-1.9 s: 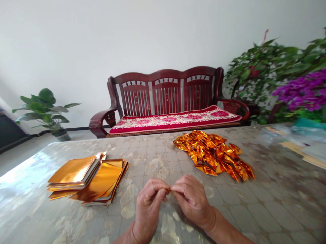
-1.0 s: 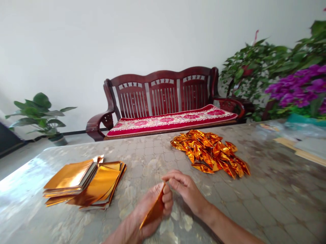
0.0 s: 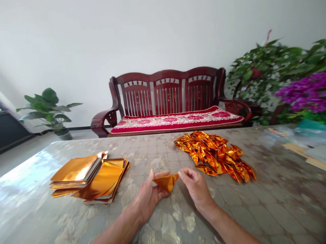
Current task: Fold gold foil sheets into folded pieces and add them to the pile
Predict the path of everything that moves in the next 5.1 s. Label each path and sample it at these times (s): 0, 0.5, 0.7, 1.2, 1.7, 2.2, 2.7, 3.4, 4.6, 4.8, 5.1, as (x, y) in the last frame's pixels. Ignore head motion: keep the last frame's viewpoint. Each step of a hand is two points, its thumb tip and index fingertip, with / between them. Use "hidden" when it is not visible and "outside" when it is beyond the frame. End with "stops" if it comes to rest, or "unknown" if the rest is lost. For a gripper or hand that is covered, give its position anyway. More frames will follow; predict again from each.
folded gold foil piece: (167, 182) (166, 180) (166, 181) (171, 176) (170, 180) (171, 181) (168, 180) (169, 183) stops
left hand: (156, 170)/(168, 173) (168, 177)/(170, 178) (167, 176)/(170, 179) (158, 172)/(161, 166) (161, 175)/(163, 173) (163, 176)/(163, 176) (162, 178)/(157, 173) (159, 181)/(161, 183) (161, 181)/(166, 184) (163, 182)/(166, 185) (162, 182)/(166, 187)
right hand: (178, 171)/(180, 177) (176, 174)/(177, 176) (174, 174)/(177, 177) (180, 170)/(182, 173) (178, 173)/(180, 176) (178, 173)/(181, 176) (177, 178)/(181, 179) (179, 181)/(177, 185) (180, 183)/(168, 182) (177, 184)/(170, 185) (176, 188)/(174, 190)

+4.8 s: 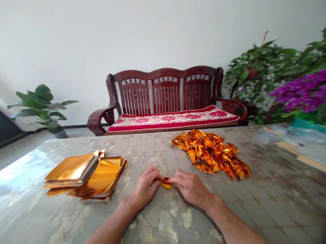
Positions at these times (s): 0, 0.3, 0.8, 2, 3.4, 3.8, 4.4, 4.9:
left hand: (160, 180)/(164, 182) (159, 179)/(163, 184) (162, 183)/(168, 185) (164, 186)/(166, 189) (163, 182)/(169, 180) (163, 182)/(168, 183) (164, 187)/(168, 187) (164, 184)/(167, 186)

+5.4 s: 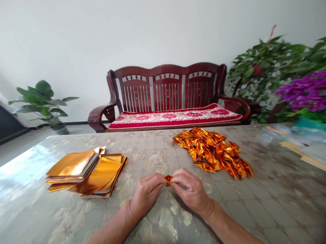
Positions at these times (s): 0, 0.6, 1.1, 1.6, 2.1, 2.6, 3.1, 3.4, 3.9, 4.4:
left hand: (164, 183)/(168, 184) (163, 182)/(167, 184) (163, 184)/(169, 185) (165, 183)/(170, 183) (160, 176)/(167, 176) (154, 184)/(169, 177) (163, 186)/(169, 183) (164, 183)/(170, 181) (162, 181)/(168, 181) (162, 176)/(163, 174)
right hand: (173, 182)/(170, 184) (173, 182)/(169, 183) (172, 182)/(168, 184) (173, 181)/(168, 182) (176, 182)/(166, 178) (184, 183)/(167, 177) (177, 184)/(169, 181) (175, 182)/(169, 181) (175, 180)/(167, 180) (175, 177)/(169, 169)

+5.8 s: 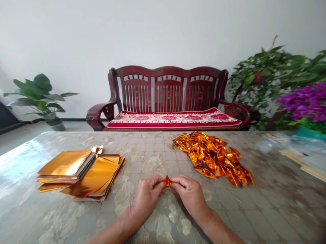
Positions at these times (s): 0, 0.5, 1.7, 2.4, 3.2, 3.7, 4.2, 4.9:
left hand: (165, 182)/(167, 188) (165, 184)/(168, 192) (165, 182)/(167, 188) (161, 180)/(167, 180) (162, 180)/(167, 182) (162, 179)/(168, 181) (163, 182)/(168, 189) (163, 184)/(166, 191)

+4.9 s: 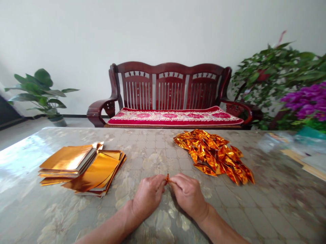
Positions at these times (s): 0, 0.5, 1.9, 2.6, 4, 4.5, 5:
left hand: (163, 180)/(166, 188) (159, 175)/(165, 174) (167, 175)/(164, 175) (166, 176)/(165, 172) (169, 175)/(166, 178) (167, 186)/(168, 174) (163, 183)/(166, 173)
right hand: (172, 180)/(168, 184) (175, 175)/(169, 173) (176, 180)/(169, 181) (175, 179)/(171, 179) (175, 175)/(173, 180) (170, 177)/(169, 183) (170, 177)/(170, 183)

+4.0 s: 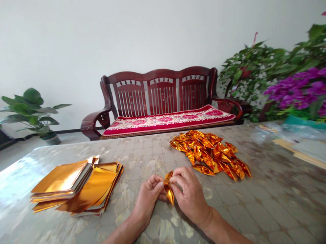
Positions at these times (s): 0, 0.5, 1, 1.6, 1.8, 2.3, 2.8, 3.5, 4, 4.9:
folded gold foil piece: (169, 187) (167, 188) (166, 187) (171, 180) (169, 183) (160, 180) (163, 187) (167, 183) stops
left hand: (166, 181)/(164, 184) (166, 193)/(166, 180) (162, 190)/(164, 179) (166, 182)/(164, 179) (165, 179)/(163, 181) (159, 178)/(160, 175) (163, 183)/(164, 183) (159, 188)/(166, 188) (160, 189)/(167, 190) (163, 186)/(169, 189)
right hand: (173, 180)/(171, 186) (168, 183)/(168, 189) (168, 182)/(169, 189) (174, 174)/(175, 182) (171, 176)/(171, 183) (182, 176)/(172, 176) (175, 184)/(168, 186) (174, 181)/(172, 185) (175, 185)/(169, 187) (177, 184)/(170, 188)

